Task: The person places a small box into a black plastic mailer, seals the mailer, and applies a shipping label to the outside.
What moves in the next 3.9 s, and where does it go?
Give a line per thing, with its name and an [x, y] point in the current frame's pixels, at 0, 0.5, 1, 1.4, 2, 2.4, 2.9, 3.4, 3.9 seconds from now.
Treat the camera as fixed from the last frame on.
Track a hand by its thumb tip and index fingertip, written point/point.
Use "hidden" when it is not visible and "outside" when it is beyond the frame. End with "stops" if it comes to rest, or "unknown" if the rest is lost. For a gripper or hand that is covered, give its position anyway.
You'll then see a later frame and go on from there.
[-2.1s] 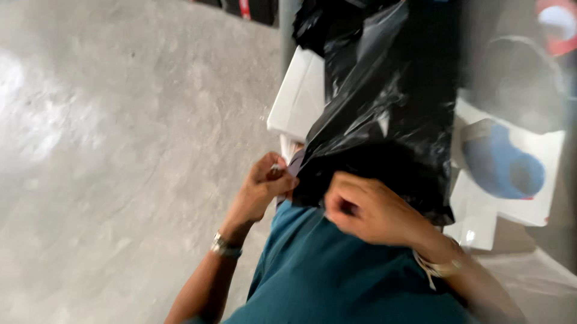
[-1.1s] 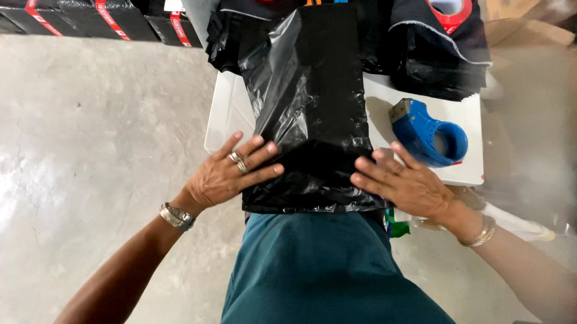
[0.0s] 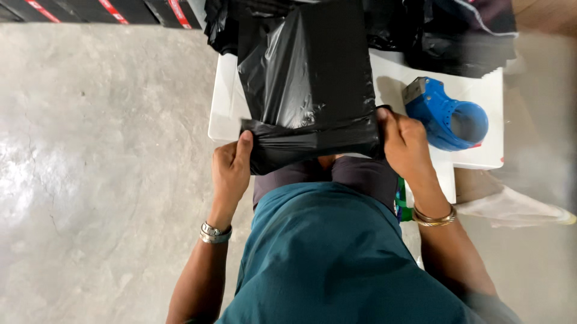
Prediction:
black plastic mailer package: [308, 88] [309, 89] [307, 89] [331, 79] [345, 86] [327, 71] [319, 61] [316, 70] [303, 52]
left hand: [245, 132]/[238, 165] [255, 132]/[248, 153] [266, 127]/[253, 137] [282, 48]/[289, 50] [296, 43]/[311, 52] [271, 100]/[223, 27] [222, 19]/[222, 18] [228, 20]/[221, 32] [338, 135]/[365, 86]
right hand: [386, 112]/[382, 128] [352, 155]/[349, 142] [339, 128]/[335, 98] [387, 113]/[388, 79] [384, 79]/[395, 53] [390, 74]/[410, 40] [422, 31]/[419, 65] [398, 27]/[408, 66] [390, 26]/[394, 60]

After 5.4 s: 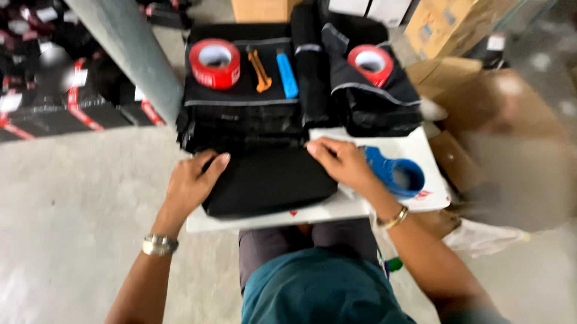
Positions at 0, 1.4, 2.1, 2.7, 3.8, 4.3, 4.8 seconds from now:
blue tape dispenser: [395, 174] [395, 174] [378, 167] [381, 165] [399, 176] [410, 160] [404, 141]
used-up tape roll core: hidden hidden hidden [373, 157] [332, 227] [186, 174] hidden
left hand: [226, 158]/[217, 165] [257, 229]/[222, 195] [283, 227]/[233, 197] [337, 238]/[314, 189] [300, 214]/[318, 179] [167, 162]/[160, 149] [219, 86]/[222, 63]
right hand: [311, 149]/[310, 147] [291, 260]/[277, 228] [394, 193]/[392, 159] [417, 201]/[417, 160] [390, 218]/[407, 189] [406, 193]/[428, 168] [413, 169]/[422, 153]

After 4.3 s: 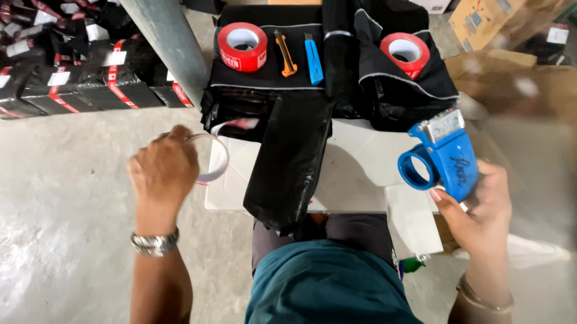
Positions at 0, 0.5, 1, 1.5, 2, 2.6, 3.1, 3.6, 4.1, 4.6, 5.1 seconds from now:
blue tape dispenser: [442, 157] [436, 138] [444, 128] [470, 149] [482, 150] [481, 154] [453, 148] [421, 161] [447, 167] [433, 177] [454, 187]
red fragile tape roll: [243, 47] [248, 41] [352, 91] [423, 182] [440, 197] [442, 202] [408, 202] [384, 195] [415, 199] [392, 194] [402, 205]
left hand: [190, 145]/[184, 132] [245, 68]/[249, 45] [312, 80]/[324, 65] [384, 190]/[410, 156] [398, 206]/[424, 167] [397, 199]/[432, 170] [385, 152]/[395, 161] [382, 130]/[376, 147] [411, 180]/[390, 121] [393, 176]/[376, 142] [404, 220]/[382, 163]
right hand: [434, 191]/[463, 166] [446, 166]/[457, 149] [446, 161]/[453, 143] [456, 185]/[475, 164] [454, 190]/[484, 163] [456, 193]/[485, 166] [448, 205]/[457, 167] [399, 217]/[415, 169] [425, 211]/[432, 157] [420, 217]/[435, 162] [398, 222]/[397, 172]

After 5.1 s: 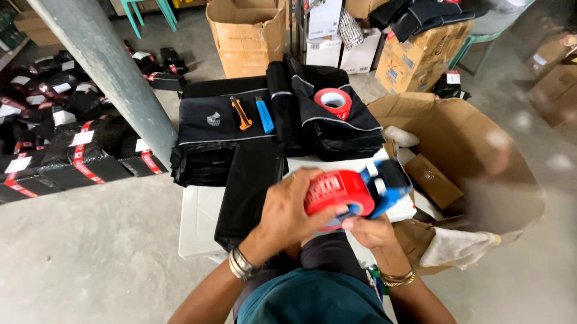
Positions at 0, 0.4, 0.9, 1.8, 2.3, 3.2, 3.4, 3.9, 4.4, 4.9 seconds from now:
blue tape dispenser: [380, 186] [390, 190] [394, 184] [398, 182] [399, 180] [399, 179] [397, 181] [412, 190] [406, 200] [403, 206]
red fragile tape roll: [338, 197] [344, 200] [362, 207] [365, 209] [364, 208] [363, 209] [361, 211] [366, 198] [362, 199] [358, 204]
left hand: [343, 209]/[319, 170] [346, 224]/[332, 181] [339, 217]/[348, 192] [344, 208]/[353, 200] [343, 206]/[352, 199] [338, 209]/[348, 200] [339, 210]/[346, 201] [320, 196]/[320, 190] [328, 194]/[326, 190] [326, 194]/[323, 193]
right hand: [349, 223]/[341, 185] [358, 219]/[357, 184] [377, 204]/[360, 183] [382, 203]/[366, 185] [381, 206]/[366, 185] [377, 208]/[365, 186] [376, 212]/[363, 188] [382, 213]/[383, 179] [372, 213]/[381, 182] [371, 218]/[380, 183]

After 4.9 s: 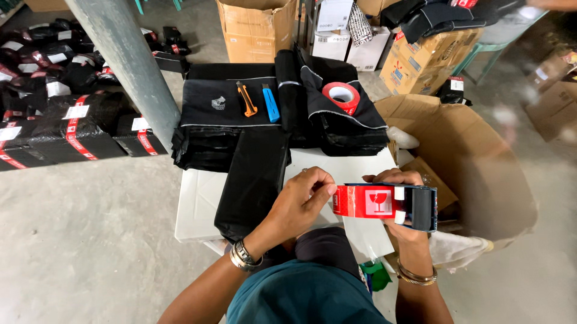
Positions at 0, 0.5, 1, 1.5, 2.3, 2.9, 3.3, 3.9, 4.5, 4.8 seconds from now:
black plastic mailer package: [252, 183] [252, 183] [252, 183] [252, 183] [252, 183] [252, 183] [252, 183] [244, 171] [224, 169] [228, 160]
blue tape dispenser: [410, 206] [405, 209] [398, 214] [412, 207] [352, 208] [315, 214] [311, 212] [341, 222] [325, 224] [333, 226]
red fragile tape roll: [365, 201] [362, 201] [358, 207] [366, 202] [344, 231] [316, 235] [311, 235] [339, 242] [321, 243] hidden
left hand: [333, 188]/[329, 187] [329, 191]/[330, 188] [328, 198]/[324, 195] [330, 205]/[329, 201] [220, 188]/[215, 184] [203, 196]/[200, 193] [227, 200]/[215, 186] [258, 222]/[231, 184] [194, 206]/[201, 191] [183, 205]/[206, 193]
right hand: [377, 216]/[389, 182] [377, 214]/[390, 182] [375, 225]/[385, 188] [378, 213]/[392, 183] [362, 228]/[361, 187] [321, 234]/[318, 197] [315, 232]/[315, 198] [348, 243]/[347, 206] [335, 244]/[327, 208] [346, 246]/[333, 211]

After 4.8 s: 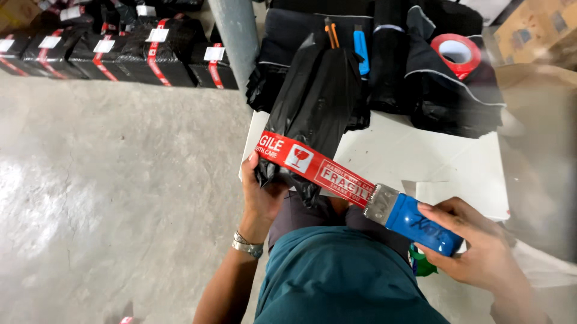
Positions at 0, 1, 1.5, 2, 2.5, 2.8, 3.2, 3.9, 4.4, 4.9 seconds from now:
black plastic mailer package: [309, 117] [341, 98] [438, 98] [382, 70] [375, 91] [340, 142] [353, 139] stops
blue tape dispenser: [413, 221] [412, 201] [415, 186] [423, 152] [430, 146] stops
white shipping label: [435, 192] [435, 192] [435, 192] [435, 192] [435, 192] [435, 192] [435, 221] [474, 175] [443, 186] [432, 178]
left hand: [253, 155]/[276, 147] [257, 154]/[285, 141] [305, 154]/[314, 128] [283, 122]/[314, 110] [271, 132]/[288, 121] [259, 145]/[278, 134] [312, 133]/[299, 100] [409, 208]/[420, 186] [403, 181]/[396, 172] [395, 172]/[385, 155]
right hand: [422, 246]/[420, 205] [424, 237]/[411, 191] [411, 192]/[414, 169] [438, 160]/[435, 139] [399, 218]/[387, 181] [476, 220]/[468, 213] [457, 226]/[452, 231] [461, 187]/[458, 193] [509, 196]/[502, 187] [467, 214]/[462, 207]

